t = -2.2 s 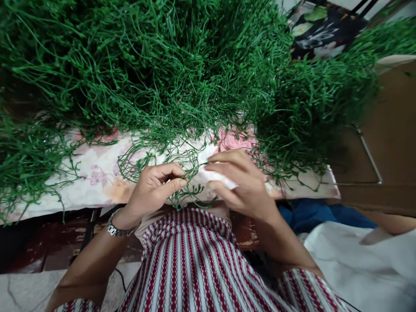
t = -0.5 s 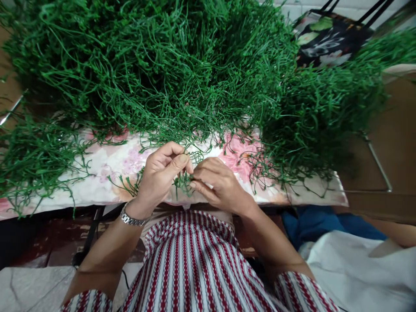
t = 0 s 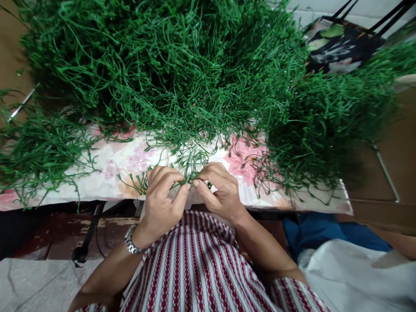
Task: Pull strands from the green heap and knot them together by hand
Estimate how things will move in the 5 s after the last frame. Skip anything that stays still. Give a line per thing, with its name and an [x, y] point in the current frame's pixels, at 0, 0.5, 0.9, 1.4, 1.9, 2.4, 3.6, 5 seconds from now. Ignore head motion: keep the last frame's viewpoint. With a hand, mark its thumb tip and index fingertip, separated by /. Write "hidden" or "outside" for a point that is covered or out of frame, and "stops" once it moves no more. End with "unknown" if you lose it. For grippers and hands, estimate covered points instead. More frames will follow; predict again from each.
bunch of thin green strands: [185, 178] [182, 180] [184, 185] [183, 187] [189, 206] [190, 213] [192, 204] [185, 182]
left hand: [187, 185]/[185, 183] [185, 183]/[185, 187] [187, 188]/[188, 183] [184, 191]/[186, 194] [184, 207]/[186, 217] [188, 213]/[189, 222] [187, 204]/[189, 213] [189, 174]/[187, 180]
right hand: [195, 180]/[197, 185] [193, 185]/[190, 176] [191, 191]/[189, 184] [190, 191]/[190, 190] [194, 215]/[203, 216] [201, 219]/[204, 223] [198, 211]/[208, 219] [193, 187]/[194, 199]

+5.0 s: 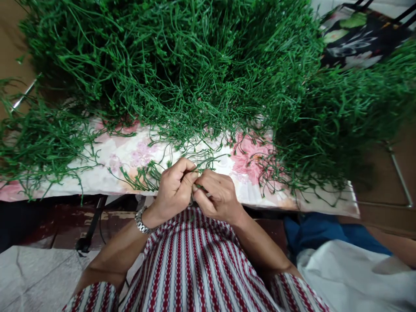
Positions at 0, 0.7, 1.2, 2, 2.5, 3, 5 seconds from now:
bunch of thin green strands: [190, 180] [191, 178] [190, 183] [192, 185] [196, 198] [194, 183] [163, 146]
left hand: [194, 172]/[193, 178] [197, 173]/[191, 176] [197, 189]/[187, 190] [194, 188]/[184, 196] [200, 207]/[191, 213] [198, 186]/[191, 191] [178, 154]/[176, 158]
right hand: [198, 185]/[199, 197] [198, 182]/[199, 182] [199, 187]/[198, 186] [205, 188]/[203, 194] [212, 217]/[211, 223] [202, 186]/[195, 186] [385, 158]/[388, 141]

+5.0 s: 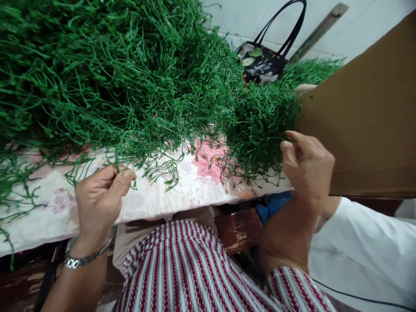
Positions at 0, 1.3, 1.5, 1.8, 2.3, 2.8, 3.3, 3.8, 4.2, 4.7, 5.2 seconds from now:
bunch of thin green strands: [112, 166] [91, 227] [107, 222] [113, 220] [117, 227] [120, 225] [133, 236] [122, 231] [137, 224] [150, 242] [139, 221]
left hand: [130, 171]/[130, 175] outside/[42, 166] [23, 193]/[50, 172] [111, 211]/[116, 208] [111, 213]/[108, 223] [118, 215]/[119, 220] [126, 232]/[129, 245] [122, 209]/[119, 217] [135, 207]/[135, 215] [143, 233]/[142, 246] [140, 199]/[134, 207]
right hand: [284, 144]/[283, 132] [108, 208]/[109, 210] [122, 196]/[125, 200] [119, 202]/[125, 204] [119, 211]/[120, 210] [117, 213]/[128, 209] [137, 232]/[144, 233] [126, 205]/[134, 207] [135, 211]/[140, 208] [155, 239]/[160, 238] [143, 197]/[148, 201]

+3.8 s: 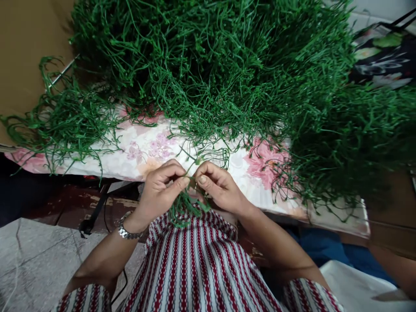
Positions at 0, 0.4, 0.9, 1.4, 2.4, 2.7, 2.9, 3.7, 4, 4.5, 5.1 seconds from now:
bunch of thin green strands: [188, 198] [196, 197] [202, 217] [201, 195] [205, 196] [206, 199] [209, 200] [220, 203] [213, 202] [218, 204] [209, 198]
left hand: [190, 179]/[187, 184] [197, 181]/[197, 188] [198, 207]/[196, 217] [205, 177]/[198, 182] [209, 175]/[201, 179] [209, 178]/[203, 183] [212, 180]/[204, 183] [224, 180]/[214, 184] [220, 180]/[210, 185] [221, 181]/[215, 182] [214, 172]/[209, 172]
right hand: [198, 176]/[199, 182] [199, 185]/[199, 184] [208, 216]/[211, 218] [209, 176]/[209, 181] [207, 184]/[207, 182] [204, 187]/[206, 184] [209, 190]/[211, 190] [223, 195]/[221, 197] [219, 189]/[220, 190] [223, 189]/[220, 192] [261, 188]/[259, 192]

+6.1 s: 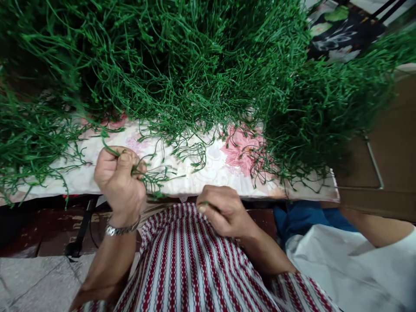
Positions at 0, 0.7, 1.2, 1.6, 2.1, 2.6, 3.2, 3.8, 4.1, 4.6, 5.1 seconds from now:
bunch of thin green strands: [183, 188] [176, 181] [183, 183] [182, 194] [174, 195] [169, 194] [164, 204] [167, 194] [173, 189] [178, 208] [157, 201]
right hand: [203, 197]/[202, 205] [310, 148]/[297, 143] [188, 174]/[187, 182] [179, 186]/[185, 192] [179, 193]/[175, 196] [175, 193]/[171, 194] [180, 211]/[184, 218] [209, 163]/[202, 164] [179, 180]/[177, 179] [195, 208]/[193, 213] [267, 204]/[260, 210]

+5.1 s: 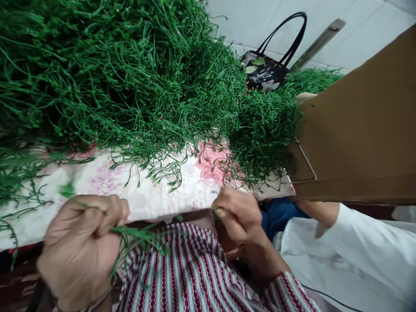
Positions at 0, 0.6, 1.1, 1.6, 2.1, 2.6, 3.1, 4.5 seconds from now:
bunch of thin green strands: [125, 232] [121, 228] [134, 211] [141, 208] [145, 219] [145, 217] [150, 217] [156, 240]
left hand: [96, 203]/[92, 216] [101, 200]/[104, 204] [124, 194]/[124, 196] [116, 211]/[118, 205] [140, 217]/[141, 213] [134, 221]/[142, 219] [137, 222]/[144, 221] [134, 237]/[135, 248]
right hand: [224, 213]/[220, 219] [290, 146]/[281, 138] [142, 214]/[142, 205] [150, 205]/[147, 205] [148, 212]/[136, 215] [145, 218]/[140, 208] [146, 221]/[143, 219] [154, 232]/[158, 237]

